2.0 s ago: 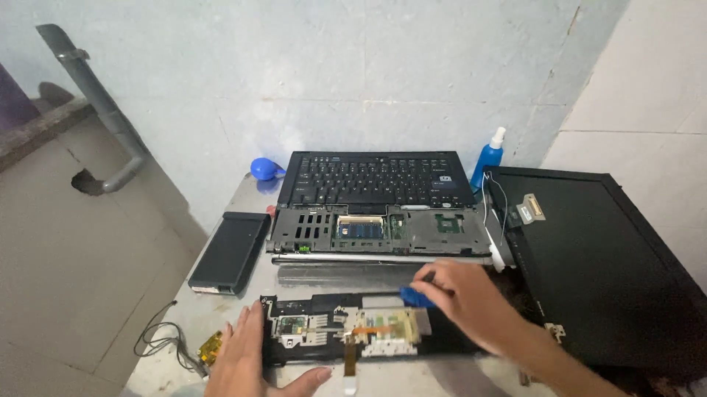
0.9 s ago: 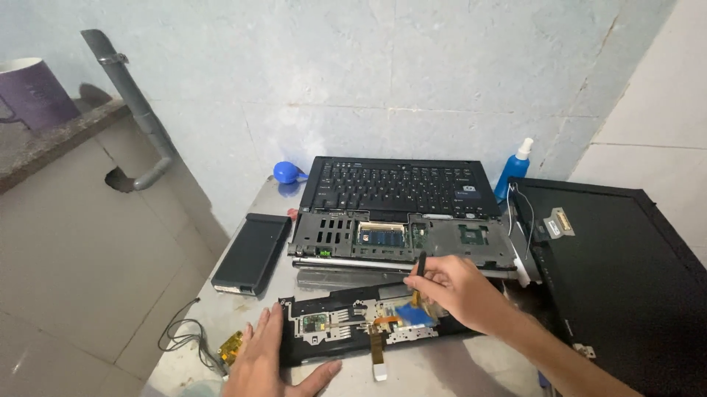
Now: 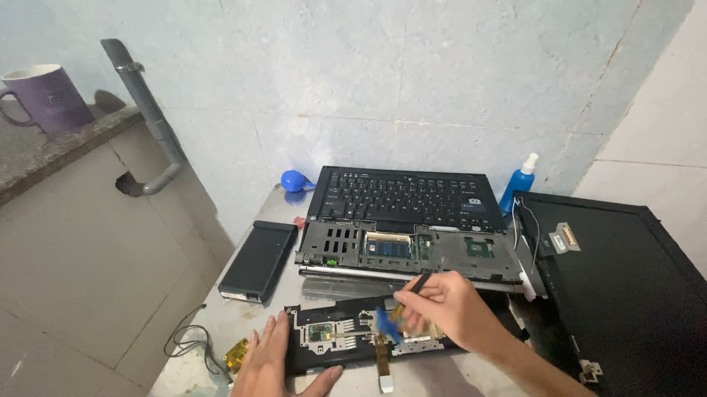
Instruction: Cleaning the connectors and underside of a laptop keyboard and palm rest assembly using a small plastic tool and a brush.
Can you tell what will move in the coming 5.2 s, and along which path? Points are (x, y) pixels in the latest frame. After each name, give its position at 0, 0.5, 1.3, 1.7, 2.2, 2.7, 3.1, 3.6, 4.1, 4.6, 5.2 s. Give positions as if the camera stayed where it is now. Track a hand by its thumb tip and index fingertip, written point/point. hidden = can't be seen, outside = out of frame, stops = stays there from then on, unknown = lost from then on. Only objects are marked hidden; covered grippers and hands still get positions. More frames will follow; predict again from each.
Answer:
small blue-bristled brush: (399, 310) (442, 299) (392, 309) (364, 315) (457, 303) (432, 313) (410, 321) (425, 289) (414, 298) (383, 307) (435, 319)
right hand: (401, 300)/(395, 308) (440, 296)/(448, 306) (431, 308)/(437, 330) (357, 326)/(357, 322) (453, 297)/(481, 317) (358, 325)/(370, 327) (415, 311)/(415, 318) (420, 291)/(421, 295) (418, 314)/(414, 288) (374, 303)/(372, 307) (430, 309)/(432, 306)

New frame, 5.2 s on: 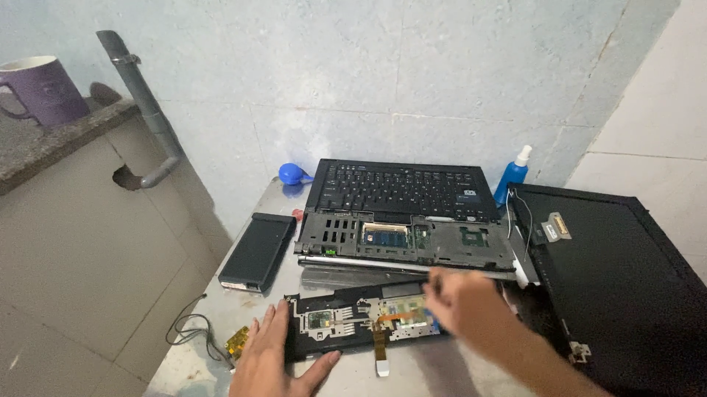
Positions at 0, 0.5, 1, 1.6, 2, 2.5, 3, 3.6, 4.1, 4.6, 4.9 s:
small blue-bristled brush: (432, 307) (371, 314) (402, 312) (352, 317) (331, 309) (374, 315) (378, 334) (375, 286) (370, 337) (354, 303) (386, 342)
left hand: (337, 352)/(282, 299) (338, 350)/(280, 299) (335, 352)/(299, 289) (345, 314)/(337, 295) (309, 324)/(304, 313) (363, 330)/(362, 321) (365, 346)/(356, 356) (343, 315)/(356, 306) (372, 352)/(353, 361) (339, 304)/(337, 317) (374, 333)/(358, 358)
right hand: (427, 297)/(428, 294) (358, 314)/(363, 329) (390, 315)/(393, 323) (386, 380)/(380, 323) (385, 343)/(376, 336) (380, 286)/(378, 290) (382, 285)/(382, 295) (387, 290)/(386, 298) (382, 285)/(383, 294) (397, 354)/(385, 339) outside/(387, 380)

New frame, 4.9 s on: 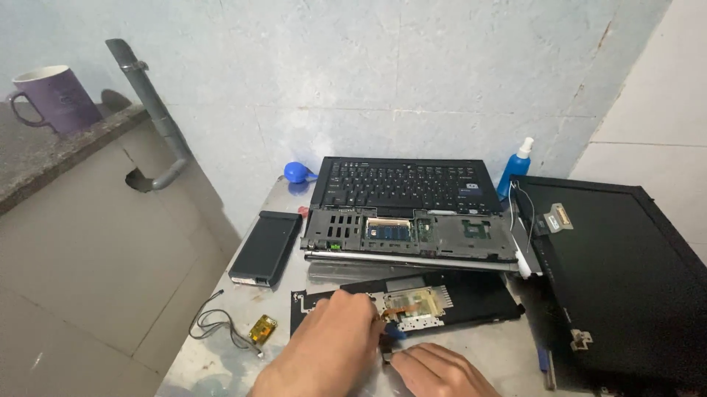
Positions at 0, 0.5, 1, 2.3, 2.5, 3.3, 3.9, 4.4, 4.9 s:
small blue-bristled brush: (388, 332) (387, 357) (398, 359) (267, 329) (318, 318) (320, 323) (369, 302) (332, 298) (351, 289)
left hand: (376, 323)/(360, 347) (377, 346)/(371, 362) (393, 347)/(390, 349) (259, 320)/(253, 340) (308, 369)/(307, 347) (305, 298)/(300, 328) (398, 320)/(391, 311) (321, 270)/(318, 304) (350, 290)/(346, 290)
right hand: outside/(391, 369) (417, 351)/(411, 324) (413, 353)/(404, 317) (423, 347)/(403, 318) (423, 346)/(403, 318) (425, 347)/(404, 319) (422, 346)/(408, 330) (420, 349)/(403, 319) (427, 346)/(403, 320)

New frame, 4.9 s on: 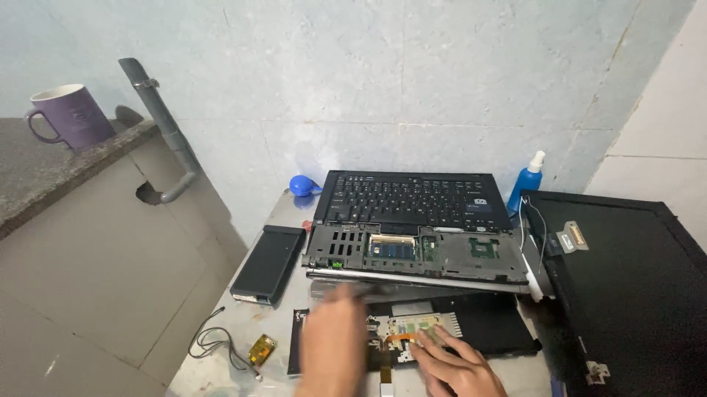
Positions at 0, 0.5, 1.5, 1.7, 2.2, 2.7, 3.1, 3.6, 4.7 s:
small blue-bristled brush: (353, 310) (372, 301) (420, 299) (343, 310) (295, 340) (296, 330) (292, 373) (283, 317) (270, 358)
left hand: (352, 309)/(348, 309) (358, 277)/(363, 298) (418, 297)/(417, 306) (329, 299)/(326, 314) (293, 353)/(280, 362) (295, 333)/(277, 350) (293, 348)/(278, 367) (283, 302)/(269, 315) (264, 337)/(253, 351)

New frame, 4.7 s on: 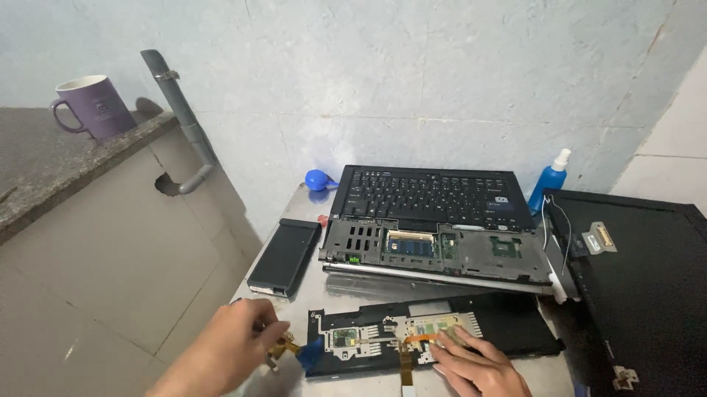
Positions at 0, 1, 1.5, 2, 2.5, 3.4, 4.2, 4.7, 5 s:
small blue-bristled brush: (292, 346) (328, 360) (333, 353) (338, 347) (369, 343) (374, 315) (367, 306) (374, 310) (372, 351)
left hand: (286, 325)/(275, 339) (320, 341)/(311, 351) (451, 368)/(429, 373) (323, 328)/(324, 348) (401, 375)/(406, 358) (394, 353)/(397, 321) (353, 295)/(362, 289) (371, 317)/(367, 320) (379, 373)/(372, 371)
right hand: (442, 373)/(429, 338) (432, 371)/(430, 337) (448, 371)/(433, 339) (431, 366)/(428, 340) stops

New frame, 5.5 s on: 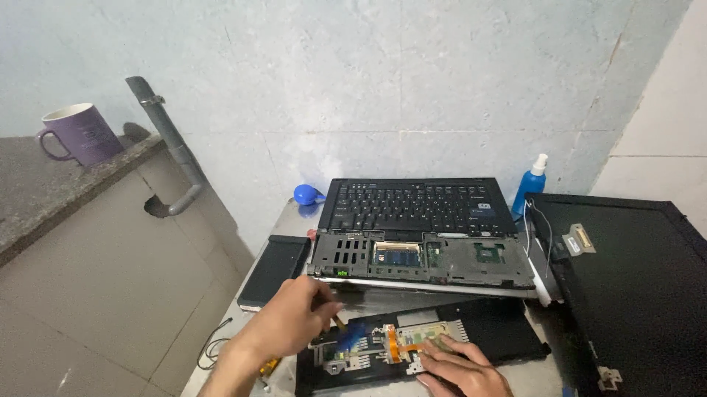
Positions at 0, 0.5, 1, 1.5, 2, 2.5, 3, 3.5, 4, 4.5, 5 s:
small blue-bristled brush: (339, 324) (336, 381) (287, 322) (306, 391) (283, 339) (341, 387) (297, 357) (314, 347) (332, 336) (343, 348) (355, 362)
left hand: (340, 305)/(332, 322) (333, 391)/outside (277, 315)/(275, 332) outside (273, 325)/(274, 336) (345, 388)/(337, 392) (283, 338)/(284, 353) (344, 357)/(348, 358) (316, 314)/(330, 326) (323, 339)/(321, 349) (351, 325)/(358, 355)

